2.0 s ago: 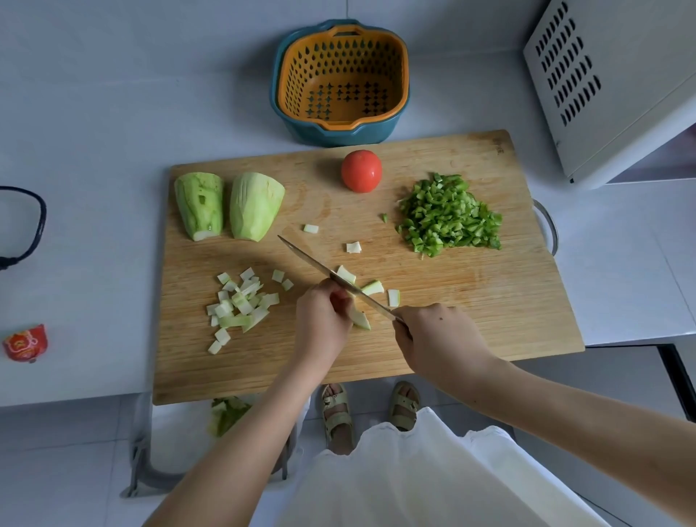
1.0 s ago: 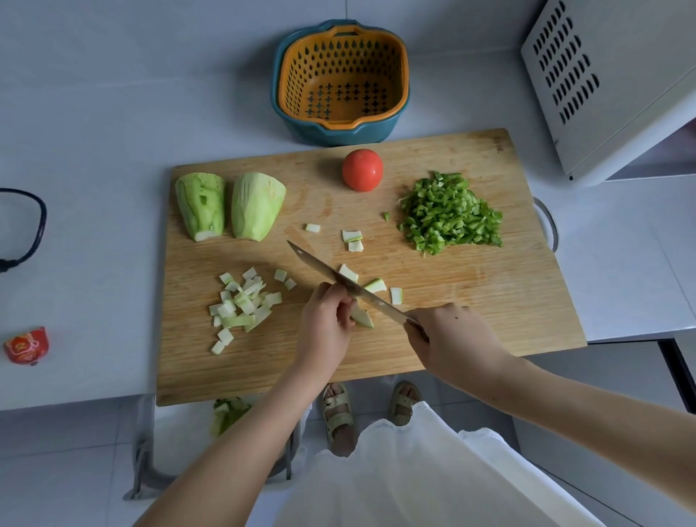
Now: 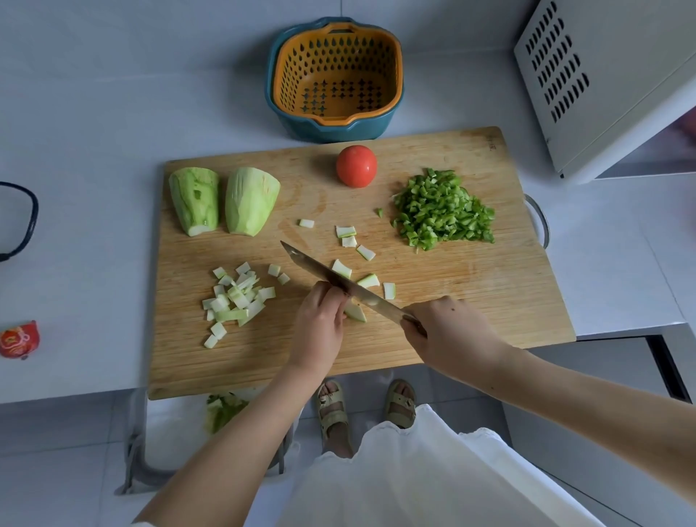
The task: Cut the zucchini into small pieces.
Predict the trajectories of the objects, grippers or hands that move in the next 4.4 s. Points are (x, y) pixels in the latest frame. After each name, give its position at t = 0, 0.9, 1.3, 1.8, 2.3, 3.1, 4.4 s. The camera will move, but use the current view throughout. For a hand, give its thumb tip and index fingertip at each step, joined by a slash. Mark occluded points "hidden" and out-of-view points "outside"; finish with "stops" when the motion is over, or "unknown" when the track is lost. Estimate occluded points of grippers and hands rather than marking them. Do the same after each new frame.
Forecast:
cleaver with wooden handle: (355, 290) (363, 280) (355, 286) (346, 279) (343, 282) (347, 287) (351, 260)
bunch of zucchini strips: (348, 306) (350, 304) (351, 307) (351, 305) (351, 307) (351, 307) (345, 283)
left hand: (337, 296)/(343, 300) (352, 305)/(347, 291) (344, 303)/(349, 310) (351, 303)/(353, 301) (352, 299)/(350, 305) (352, 302)/(344, 308) (337, 280)/(333, 291)
right hand: (406, 311)/(420, 334) (405, 307)/(418, 329) (398, 313)/(407, 334) (384, 305)/(396, 326) (384, 307)/(396, 328) (392, 310)/(408, 333) (391, 291)/(404, 315)

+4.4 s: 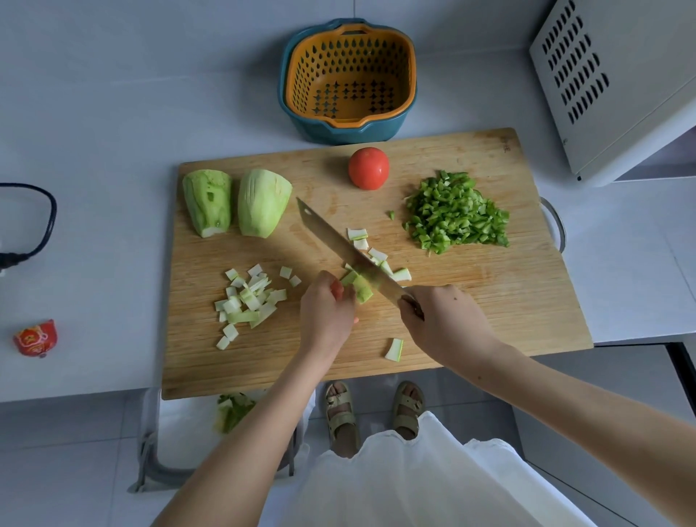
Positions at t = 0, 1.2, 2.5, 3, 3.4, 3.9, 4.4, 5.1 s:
cleaver with wooden handle: (363, 264) (348, 278) (343, 283) (344, 283) (341, 284) (349, 286) (342, 285) (347, 288)
bunch of zucchini strips: (357, 286) (340, 286) (342, 296) (343, 297) (343, 297) (344, 299) stops
left hand: (349, 283)/(344, 294) (342, 288)/(336, 289) (347, 294)/(341, 303) (346, 295)/(342, 301) (345, 295)/(340, 298) (342, 303)/(343, 301) stops
right hand: (404, 295)/(417, 320) (393, 301)/(409, 324) (391, 302)/(402, 321) (395, 303)/(415, 324) (387, 302)/(406, 321) (399, 307)/(423, 328) (388, 305)/(408, 323) (389, 311)/(407, 332)

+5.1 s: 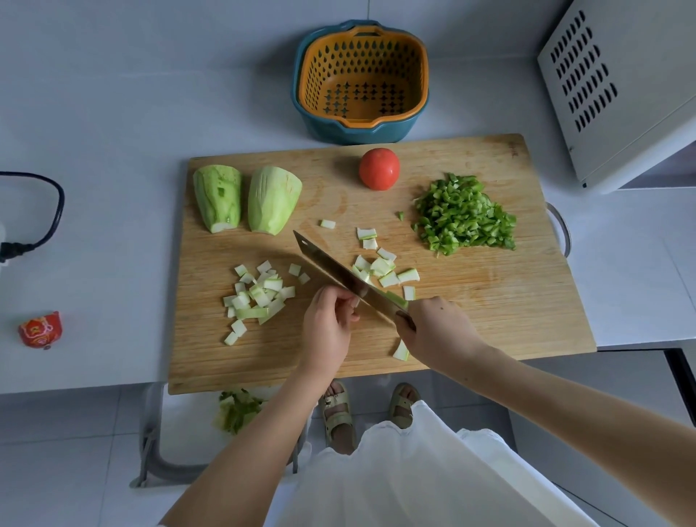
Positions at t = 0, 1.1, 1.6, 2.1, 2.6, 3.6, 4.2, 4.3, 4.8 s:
cleaver with wooden handle: (359, 287) (355, 284) (344, 278) (338, 279) (329, 277) (357, 266) (368, 273) (370, 277) (457, 245)
left hand: (346, 299)/(348, 302) (345, 300)/(345, 304) (346, 295)/(345, 301) (247, 275)/(244, 274) (354, 247)/(357, 218) (300, 247)/(305, 257) (345, 264)/(338, 268) (342, 270)/(338, 275) (367, 325)/(365, 315)
right hand: (399, 311)/(418, 331) (399, 310)/(420, 331) (384, 305)/(403, 324) (390, 310)/(389, 278) (370, 306)/(364, 288) (393, 295)/(399, 280) (401, 301)/(413, 285) (403, 304)/(414, 289) (478, 272)/(488, 249)

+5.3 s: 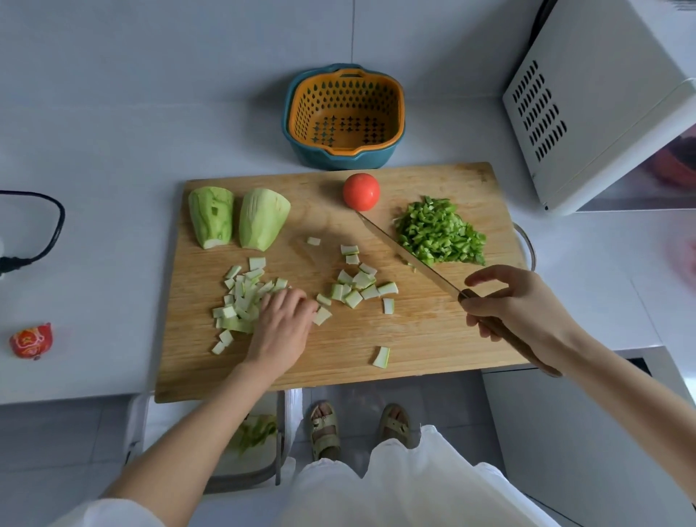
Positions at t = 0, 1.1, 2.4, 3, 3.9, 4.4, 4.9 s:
cleaver with wooden handle: (437, 278) (366, 283) (325, 268) (292, 298) (349, 262) (390, 280) (386, 264)
pale green peeled zucchini chunk: (263, 217) (263, 217) (263, 217) (263, 217) (266, 211) (335, 272) (358, 289)
left hand: (306, 316)/(307, 309) (272, 264)/(272, 272) (277, 295)/(277, 296) (282, 294)/(278, 282) (287, 226)/(256, 189) (354, 256)/(312, 249) (352, 275)/(335, 262)
right hand: (460, 303)/(462, 285) (384, 324)/(381, 322) (343, 299)/(342, 313) (307, 332)/(313, 352) (365, 295)/(365, 309) (408, 317)/(408, 330) (423, 295)/(441, 314)

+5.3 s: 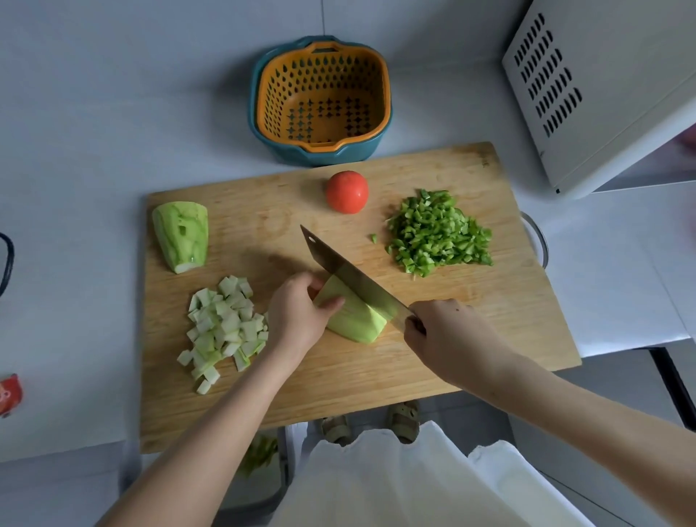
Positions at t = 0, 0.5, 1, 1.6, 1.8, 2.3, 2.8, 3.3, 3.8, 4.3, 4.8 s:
cleaver with wooden handle: (365, 288) (358, 287) (350, 302) (341, 302) (337, 313) (335, 312) (345, 297) (423, 284) (417, 275) (377, 272) (355, 293)
pale green peeled zucchini chunk: (352, 309) (350, 308) (347, 309) (346, 310) (347, 312) (347, 310) (341, 318) (362, 289) (345, 298) (335, 299) (332, 306)
left hand: (344, 294)/(325, 289) (337, 303)/(317, 303) (332, 304)/(317, 305) (325, 310)/(309, 304) (327, 311)/(309, 313) (326, 309)/(312, 312) (323, 306)/(308, 306) (386, 279)/(322, 263) (345, 312)/(334, 253) (355, 307)/(315, 280) (335, 296)/(324, 277)
right hand: (407, 311)/(425, 335) (405, 324)/(424, 353) (394, 331)/(410, 358) (387, 340)/(402, 371) (384, 348)/(400, 380) (377, 337)/(388, 363) (391, 346)/(414, 374) (469, 323)/(485, 348) (463, 308)/(475, 331) (418, 306)/(430, 329) (393, 326)/(404, 351)

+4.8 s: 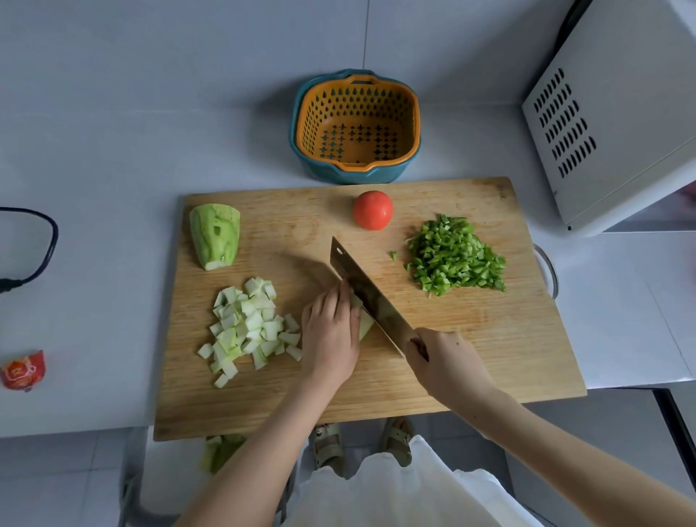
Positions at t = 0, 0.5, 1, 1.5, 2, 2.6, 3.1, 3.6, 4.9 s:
cleaver with wooden handle: (376, 303) (376, 299) (365, 299) (366, 303) (357, 293) (354, 292) (357, 296) (356, 297) (357, 302)
left hand: (355, 305)/(345, 287) (342, 298)/(335, 305) (341, 303)/(336, 302) (347, 303)/(337, 302) (341, 307)/(336, 302) (342, 299)/(336, 300) (344, 299)/(335, 299) (343, 296)/(334, 303) (334, 303)/(334, 304)
right hand: (410, 338)/(420, 362) (415, 338)/(428, 362) (400, 332)/(411, 354) (408, 339)/(416, 360) (392, 328)/(400, 349) (391, 326)/(399, 349) (395, 331)/(405, 356) (396, 332)/(409, 356) (400, 337)/(414, 363)

